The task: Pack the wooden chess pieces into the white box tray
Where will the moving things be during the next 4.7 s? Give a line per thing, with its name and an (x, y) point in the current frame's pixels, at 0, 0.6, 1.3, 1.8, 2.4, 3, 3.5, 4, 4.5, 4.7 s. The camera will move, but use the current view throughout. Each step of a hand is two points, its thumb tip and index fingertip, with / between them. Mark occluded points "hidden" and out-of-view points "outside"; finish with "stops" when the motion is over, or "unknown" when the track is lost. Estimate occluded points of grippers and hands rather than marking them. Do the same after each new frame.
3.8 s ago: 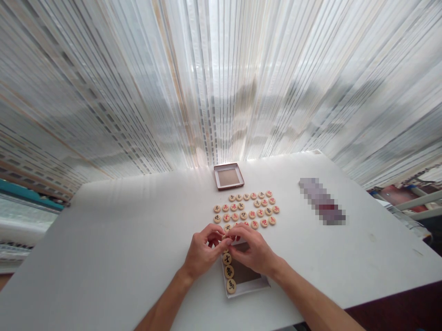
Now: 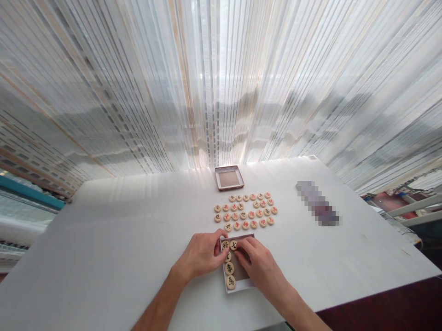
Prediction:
left hand: (226, 249)/(229, 241) (226, 247)/(228, 241) (225, 242)/(227, 240) (224, 234)/(225, 238) (213, 218)/(211, 225) (216, 255)/(215, 258) stops
right hand: (241, 252)/(236, 251) (242, 255)/(236, 254) (241, 266)/(234, 271) (255, 245)/(249, 244) (282, 244)/(277, 239) (276, 214)/(269, 212) (267, 212)/(268, 214) stops

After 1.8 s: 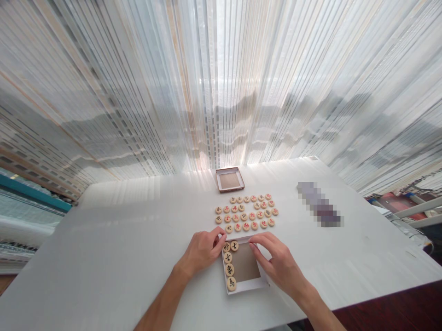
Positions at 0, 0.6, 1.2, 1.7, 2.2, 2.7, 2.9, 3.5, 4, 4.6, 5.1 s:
wooden chess piece with black 象 character: (268, 213) (268, 213) (268, 213) (268, 213) (268, 213) (268, 213) (268, 213) (268, 212) (257, 211) (237, 220) (236, 224)
left hand: (225, 235)/(226, 240) (213, 220)/(212, 227) (216, 257)/(216, 260) (214, 256)/(214, 258) (214, 256)/(214, 258) (215, 257)/(215, 259) (215, 257)/(215, 259) (215, 256)/(215, 259) (221, 247)/(221, 251) (243, 220)/(240, 220) (241, 225)/(239, 223)
right hand: (255, 246)/(249, 245) (282, 246)/(277, 240) (276, 215)/(269, 213) (268, 213)/(268, 215) (269, 212)/(271, 215) (270, 211)/(269, 212) (271, 212)/(270, 213) (267, 214)/(271, 216) (261, 216)/(257, 211) (244, 225)/(236, 217) (243, 230)/(238, 222)

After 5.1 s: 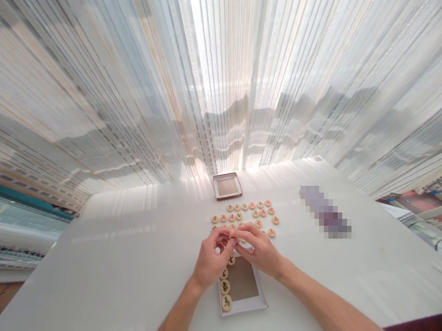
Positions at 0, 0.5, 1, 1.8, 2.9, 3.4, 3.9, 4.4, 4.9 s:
left hand: (235, 239)/(234, 235) (233, 239)/(232, 235) (231, 241)/(231, 233) (229, 239)/(231, 235) (231, 245)/(233, 232) (233, 247)/(234, 236) (235, 248)/(236, 238) (233, 244)/(233, 237) (231, 243)/(234, 238)

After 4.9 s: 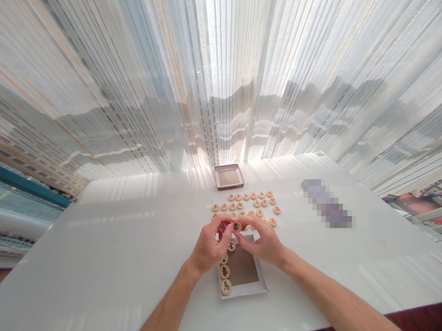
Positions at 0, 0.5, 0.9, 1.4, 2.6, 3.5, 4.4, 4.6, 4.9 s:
wooden chess piece with black 象 character: (236, 226) (235, 229) (236, 227) (234, 229) (246, 220) (239, 247) stops
left hand: (233, 226)/(236, 222) (237, 230)/(232, 226) (235, 228)/(236, 226) (238, 230)/(234, 227) (216, 217)/(219, 219) (232, 249)/(232, 239) (231, 250)/(231, 243) (232, 250)/(232, 243) (223, 229)/(223, 228)
right hand: (239, 232)/(235, 222) (239, 235)/(234, 226) (240, 234)/(235, 225) (238, 236)/(233, 227) (249, 218)/(245, 216) (242, 244)/(244, 249) (246, 243)/(250, 250) (246, 242)/(250, 249) (248, 232)/(249, 235)

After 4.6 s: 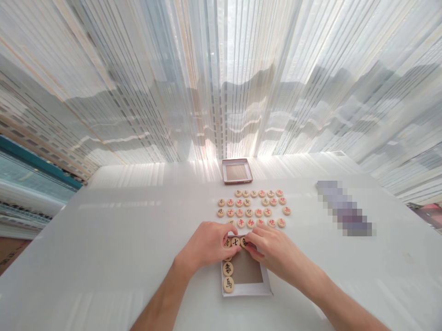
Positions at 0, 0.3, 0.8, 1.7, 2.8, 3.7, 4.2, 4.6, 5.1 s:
wooden chess piece with black 马 character: (264, 201) (264, 201) (264, 201) (264, 201) (263, 201) (245, 215) (239, 220) (240, 220) (254, 212)
left hand: (236, 247)/(237, 240) (228, 225)/(229, 224) (217, 209)/(220, 207) (224, 218)/(227, 219) (229, 222)/(229, 223) (242, 223)/(244, 221) (245, 226)/(248, 221) (244, 225)/(249, 221) (244, 233)/(246, 225)
right hand: (252, 241)/(256, 249) (255, 231)/(256, 235) (274, 205)/(268, 203) (279, 198)/(274, 196) (258, 202)/(261, 207) (248, 221)/(244, 214) (245, 230)/(237, 222) (246, 228)/(238, 221) (256, 218)/(252, 209)

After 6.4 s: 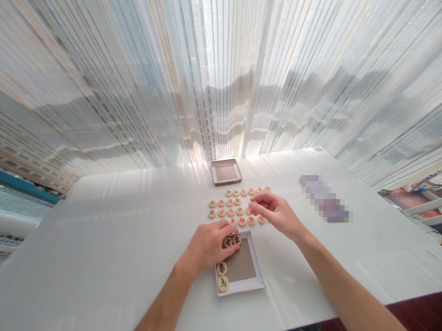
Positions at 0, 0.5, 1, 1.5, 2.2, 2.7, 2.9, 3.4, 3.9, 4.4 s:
wooden chess piece with black 马 character: (252, 204) (247, 233) (245, 235) stops
right hand: (253, 206)/(251, 202) (249, 236)/(244, 231) (251, 237)/(244, 235) (251, 239)/(248, 239) (246, 240)/(248, 242) (246, 238)/(246, 242) (246, 238)/(245, 242) (247, 237)/(249, 240) (252, 242)/(249, 238) (252, 241)/(251, 240)

